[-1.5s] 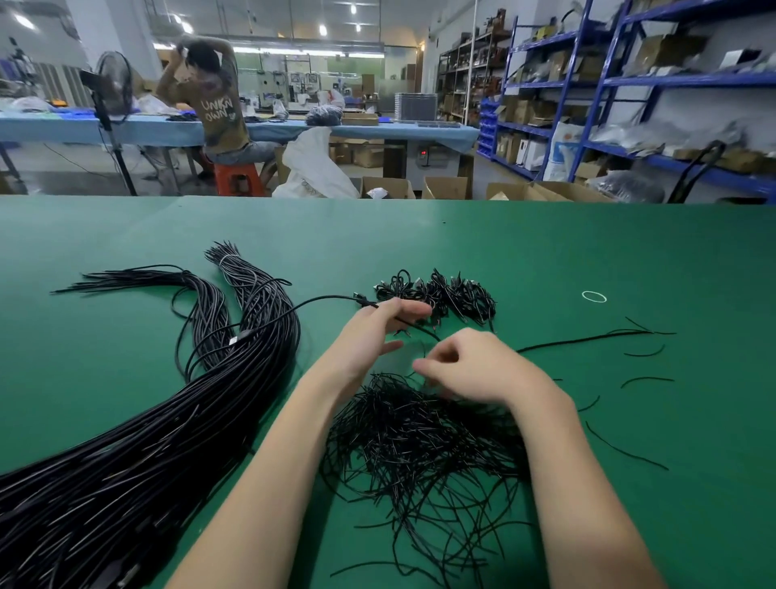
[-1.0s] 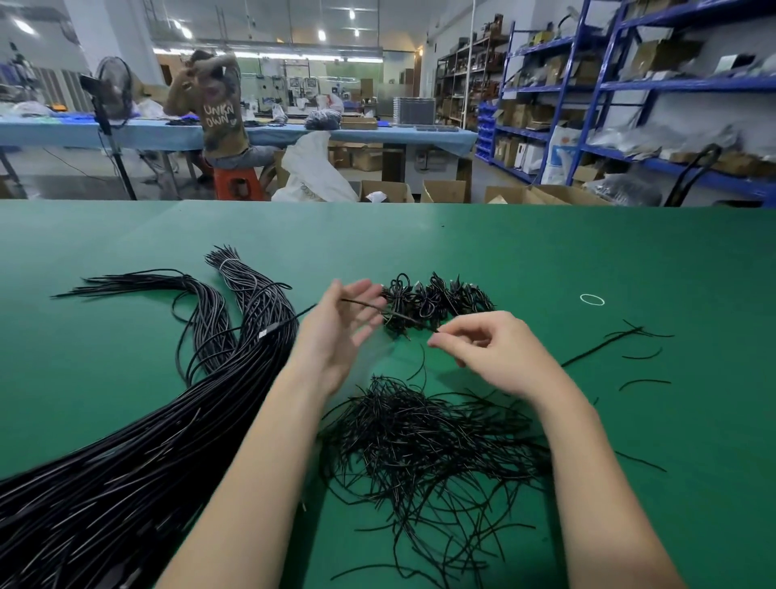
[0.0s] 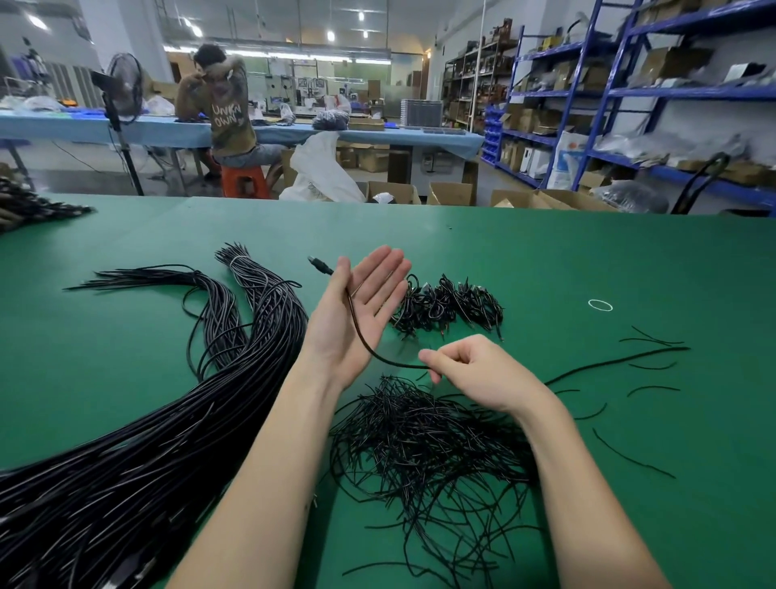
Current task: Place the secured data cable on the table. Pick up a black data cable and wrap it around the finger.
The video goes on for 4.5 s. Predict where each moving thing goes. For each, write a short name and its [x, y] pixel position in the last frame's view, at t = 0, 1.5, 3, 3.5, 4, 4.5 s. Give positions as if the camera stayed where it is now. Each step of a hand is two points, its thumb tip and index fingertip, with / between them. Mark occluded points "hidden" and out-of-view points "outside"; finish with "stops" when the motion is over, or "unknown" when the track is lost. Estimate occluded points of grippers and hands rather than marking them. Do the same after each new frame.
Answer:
black USB data cable: [390, 362] [380, 330] [407, 352] [409, 345] [404, 346] [423, 348]
left hand: [347, 260]/[394, 256] [364, 269]/[421, 278] [409, 308]/[443, 344] [428, 318]/[435, 330] [429, 317]/[438, 329] [451, 331]/[457, 352]
right hand: [419, 351]/[440, 388] [400, 364]/[426, 386] [425, 313]/[417, 320] [422, 328]/[421, 327] [416, 339]/[420, 345] [392, 291]/[398, 304]

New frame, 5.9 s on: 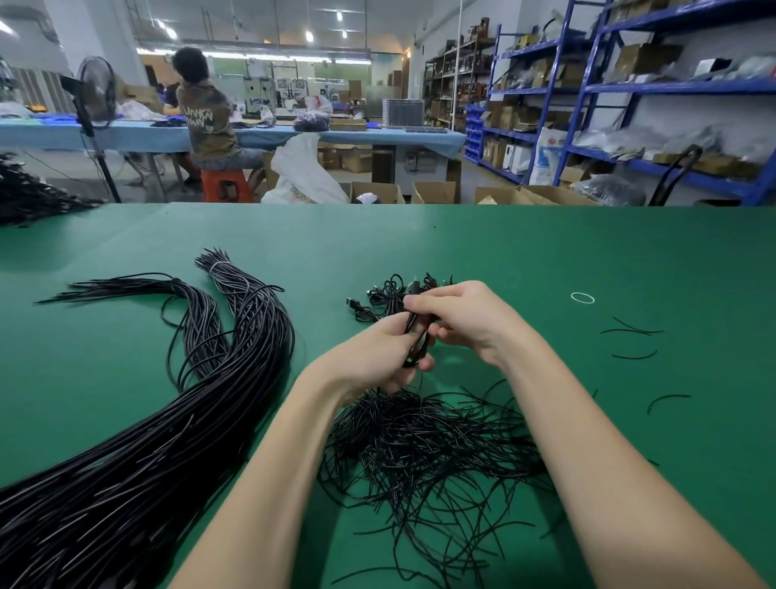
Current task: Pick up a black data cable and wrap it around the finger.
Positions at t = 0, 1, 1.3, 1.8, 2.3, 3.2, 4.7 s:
black USB data cable: [417, 336] [413, 323] [380, 320] [406, 312] [417, 305] [411, 308] [422, 334]
left hand: [424, 323]/[436, 337] [418, 315]/[407, 318] [393, 308]/[390, 308] [407, 308]/[408, 311] [412, 313]/[410, 316] [405, 302]/[406, 305] [425, 340]/[425, 339]
right hand: [402, 300]/[406, 311] [422, 278]/[426, 300] [409, 405]/[426, 404] [429, 304]/[425, 301] [417, 317]/[415, 320] [420, 316]/[417, 322] [412, 325]/[417, 326]

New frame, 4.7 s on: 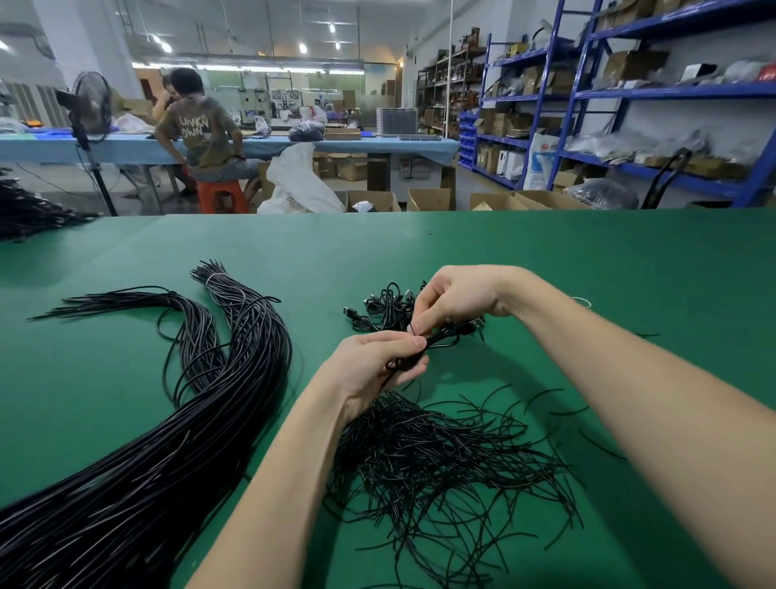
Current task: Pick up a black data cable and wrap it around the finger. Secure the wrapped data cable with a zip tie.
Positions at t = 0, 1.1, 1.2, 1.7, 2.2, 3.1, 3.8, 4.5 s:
black USB data cable: [422, 342] [401, 316] [399, 314] [396, 313] [396, 315] [409, 321] [415, 324] [403, 322]
thin black zip tie: [412, 333] [385, 304] [391, 302] [400, 308] [398, 319] [411, 321] [421, 325] [411, 322]
left hand: [425, 349]/[425, 348] [395, 311]/[391, 304] [400, 310]/[397, 301] [399, 315]/[397, 307] [401, 318]/[393, 309] [413, 330]/[414, 315] [417, 336]/[418, 324] [411, 326]/[413, 322]
right hand: [412, 334]/[417, 335] [391, 302]/[386, 305] [399, 302]/[393, 304] [409, 308]/[402, 308] [395, 330]/[402, 320] [411, 319]/[415, 324] [422, 324]/[425, 326] [421, 338]/[419, 319]

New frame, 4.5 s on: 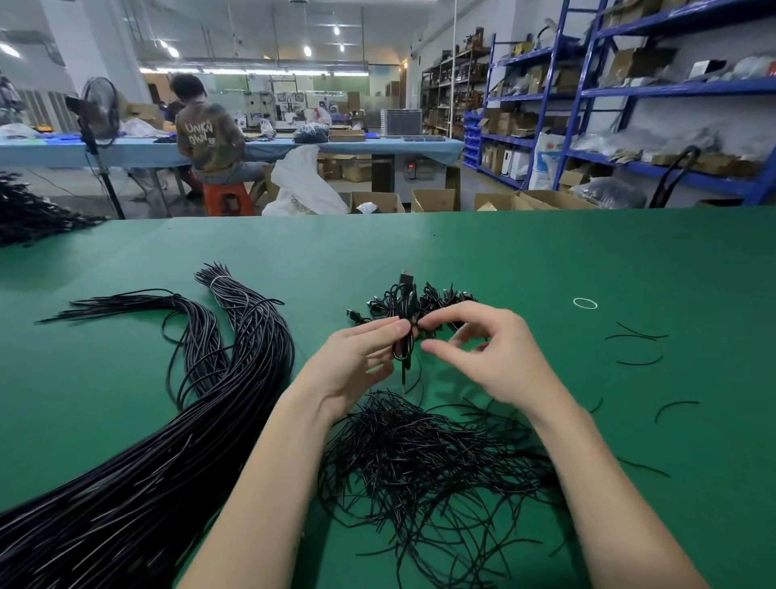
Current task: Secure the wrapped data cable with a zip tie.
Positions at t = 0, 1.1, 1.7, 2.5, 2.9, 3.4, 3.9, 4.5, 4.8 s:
black USB data cable: [405, 325] [412, 335] [417, 322] [426, 327] [405, 328] [414, 331] [409, 330] [391, 324] [381, 324]
thin black zip tie: [412, 325] [417, 330] [422, 328] [429, 336] [410, 327] [422, 336] [415, 327] hidden hidden
left hand: [413, 329]/[415, 325] [418, 338]/[420, 336] [421, 333]/[414, 322] [425, 344]/[423, 330] [405, 338]/[414, 328] [422, 344]/[423, 325] [417, 332]/[419, 329] [392, 325]/[388, 316] [377, 330]/[374, 319]
right hand: [423, 342]/[421, 322] [425, 336]/[423, 322] [422, 332]/[419, 334] [427, 344]/[424, 343] [419, 341]/[413, 323] [419, 336]/[417, 343] [422, 327]/[419, 324] [499, 308]/[471, 335] [458, 341]/[447, 373]

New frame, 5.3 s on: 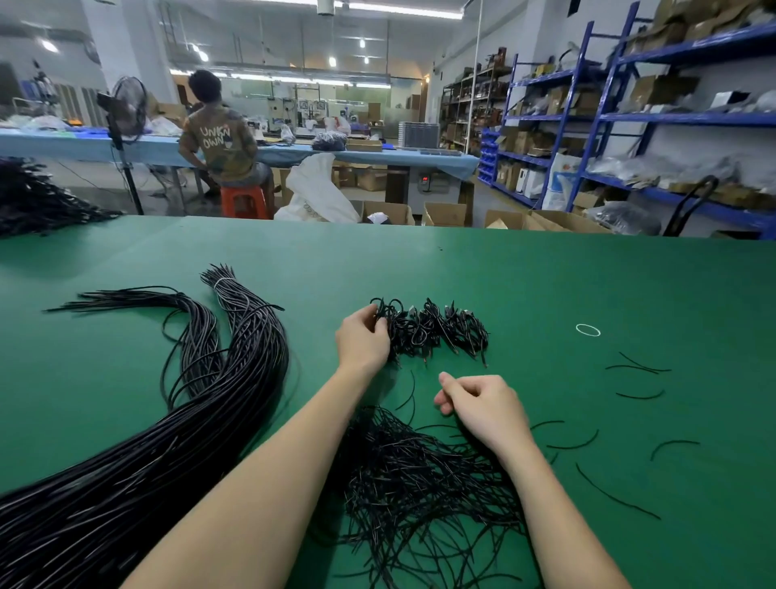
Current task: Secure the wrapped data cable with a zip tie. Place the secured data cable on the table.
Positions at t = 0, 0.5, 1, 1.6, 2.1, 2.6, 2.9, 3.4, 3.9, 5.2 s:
black USB data cable: hidden hidden hidden hidden hidden [308, 299] [416, 239] [438, 366] [393, 376] [378, 355]
left hand: [382, 317]/[374, 303] [358, 336]/[364, 322] [404, 338]/[411, 342] [391, 353]/[402, 353] unknown
right hand: [444, 369]/[433, 398] [440, 375]/[435, 406] [431, 378]/[425, 397] [359, 338]/[355, 343] unknown

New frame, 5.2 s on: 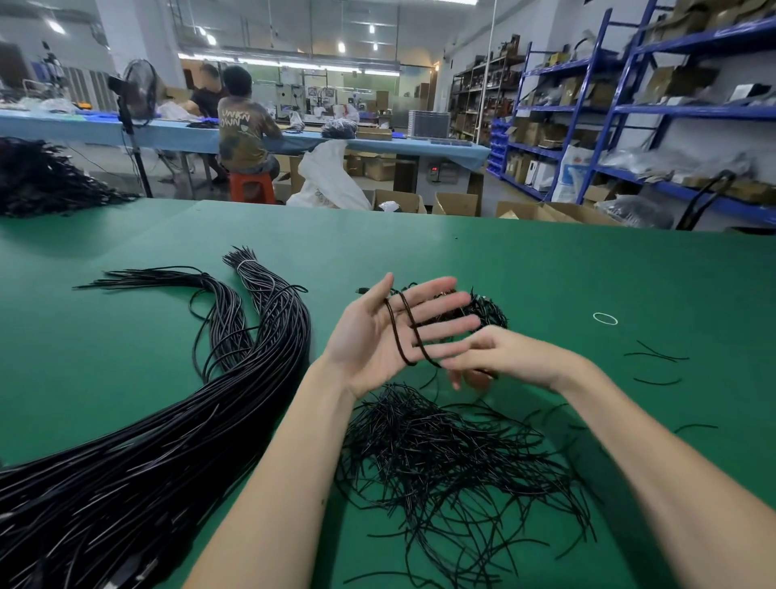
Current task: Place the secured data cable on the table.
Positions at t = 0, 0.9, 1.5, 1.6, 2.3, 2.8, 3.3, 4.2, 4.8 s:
black USB data cable: [410, 333] [405, 315] [431, 360] [425, 355] [421, 339] [424, 346] [458, 395] [474, 350] [476, 346]
left hand: [400, 275]/[460, 290] [375, 272]/[425, 277] [440, 310]/[476, 362] [434, 308]/[465, 355] [414, 290]/[450, 319] [455, 318]/[460, 326] [500, 391]/[508, 390] [486, 331]/[507, 343] [483, 335]/[489, 361]
right hand: [432, 363]/[453, 388] [435, 317]/[431, 361] [450, 329]/[446, 335] [461, 327]/[444, 331] [434, 336]/[440, 320] [431, 350]/[440, 340] [417, 334]/[420, 343] [475, 299]/[480, 322] [478, 331]/[477, 334]

